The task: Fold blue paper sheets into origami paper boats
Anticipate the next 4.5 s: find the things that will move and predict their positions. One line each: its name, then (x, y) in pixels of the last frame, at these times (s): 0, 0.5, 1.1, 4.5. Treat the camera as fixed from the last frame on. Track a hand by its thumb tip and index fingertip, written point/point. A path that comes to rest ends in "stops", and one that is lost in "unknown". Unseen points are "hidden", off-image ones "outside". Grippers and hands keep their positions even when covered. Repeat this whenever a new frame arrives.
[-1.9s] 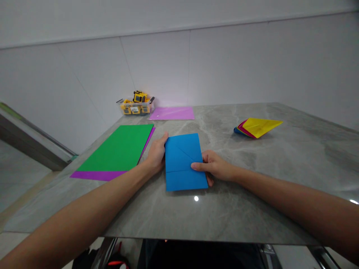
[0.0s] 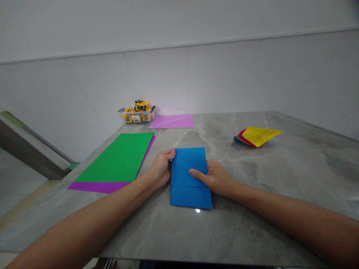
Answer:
blue folded paper: (190, 177) (196, 187) (191, 178) (185, 170)
left hand: (180, 149)/(180, 154) (194, 174)/(195, 167) (190, 164)/(189, 160) (167, 141)/(167, 153)
right hand: (189, 172)/(198, 179) (193, 178)/(187, 168) (190, 171)/(187, 168) (198, 240)/(191, 221)

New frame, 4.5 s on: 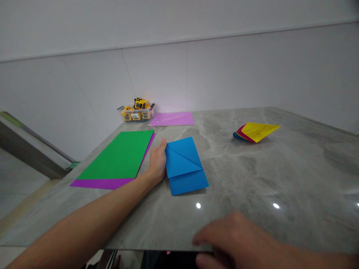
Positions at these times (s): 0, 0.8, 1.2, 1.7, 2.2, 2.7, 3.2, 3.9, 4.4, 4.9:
blue folded paper: (185, 165) (189, 170) (185, 165) (186, 163) (192, 156) (188, 164) (191, 170) (188, 163) (187, 162) (186, 161)
left hand: (167, 138)/(167, 150) (193, 157)/(189, 154) (185, 147)/(182, 149) (176, 138)/(180, 149) (191, 161)/(190, 162) (195, 165)/(193, 158) (198, 169)/(199, 159) (195, 162)/(192, 157) (193, 160)/(190, 155) (192, 160)/(190, 152)
right hand: (199, 230)/(192, 213) (190, 166)/(192, 171) (189, 164)/(194, 178) (190, 162)/(192, 170) (196, 159)/(203, 173) (191, 167)/(205, 183) (195, 172)/(195, 177) (199, 173)/(205, 186) (200, 174)/(206, 186) (203, 175)/(204, 185)

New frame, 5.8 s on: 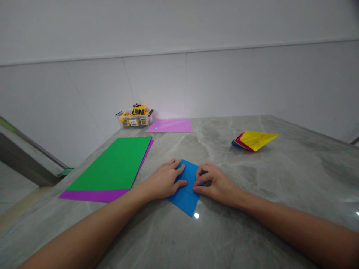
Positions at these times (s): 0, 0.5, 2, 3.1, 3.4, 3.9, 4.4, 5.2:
left hand: (187, 184)/(185, 167) (188, 188)/(185, 166) (188, 204)/(194, 168) (189, 205)/(192, 167) (190, 205)/(192, 166) unknown
right hand: (193, 190)/(193, 190) (189, 178)/(188, 178) (189, 196)/(189, 196) (191, 171)/(192, 172) (191, 167)/(193, 169) (191, 162)/(193, 163) (187, 186)/(187, 186) (190, 188)/(193, 189)

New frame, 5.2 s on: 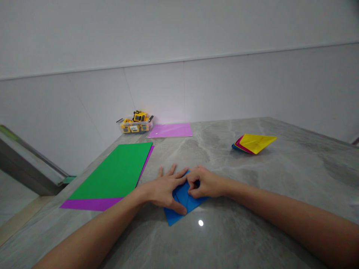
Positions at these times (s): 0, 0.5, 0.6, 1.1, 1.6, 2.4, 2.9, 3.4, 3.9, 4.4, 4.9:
right hand: (192, 194)/(195, 195) (192, 187)/(194, 189) (192, 186)/(194, 187) (194, 179)/(196, 181) (194, 172)/(197, 174) (194, 170)/(197, 172) (187, 208)/(191, 209) (188, 202)/(191, 204) (190, 197)/(192, 197) (192, 184)/(194, 185) (193, 174)/(195, 174)

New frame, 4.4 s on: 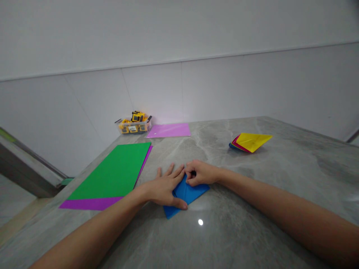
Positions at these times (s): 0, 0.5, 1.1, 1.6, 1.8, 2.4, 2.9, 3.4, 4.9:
blue folded paper: (185, 192) (185, 190) (185, 190) (185, 191) (185, 191) (181, 196) (176, 196) (177, 197) (183, 190)
left hand: (187, 209)/(189, 170) (187, 208)/(188, 169) (188, 210)/(188, 170) (188, 209)/(187, 170) (188, 209)/(187, 170) (179, 190)/(188, 173) (174, 193)/(187, 171) (175, 193)/(188, 172) (182, 208)/(187, 170)
right hand: (189, 183)/(191, 183) (190, 172)/(192, 173) (192, 167)/(194, 167) (192, 165)/(194, 164) (192, 164)/(194, 164) (186, 190)/(188, 193) (182, 203)/(184, 205) (185, 197)/(188, 198) (191, 167)/(194, 168)

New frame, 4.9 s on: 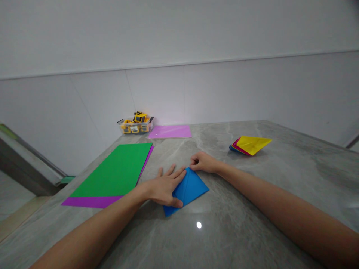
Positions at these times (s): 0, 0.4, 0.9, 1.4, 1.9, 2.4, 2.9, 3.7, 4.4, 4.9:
blue folded paper: (184, 190) (185, 190) (185, 185) (187, 156) (190, 168) (189, 171) (188, 175) (190, 165) (187, 155) (192, 160)
left hand: (183, 208)/(189, 171) (186, 210)/(188, 171) (191, 199)/(187, 168) (182, 176)/(179, 159) (182, 173)/(187, 170) (182, 172)/(188, 174) (185, 173)/(188, 166) (189, 176)/(186, 174) (184, 166)/(181, 166) (187, 172)/(184, 166)
right hand: (192, 168)/(194, 169) (194, 162)/(194, 165) (188, 174)/(196, 169) (195, 148)/(198, 152) (196, 181)/(184, 183) (197, 186)/(185, 187) (190, 204)/(184, 198) (193, 172)/(191, 173) (196, 160)/(194, 155) (197, 168)/(200, 156)

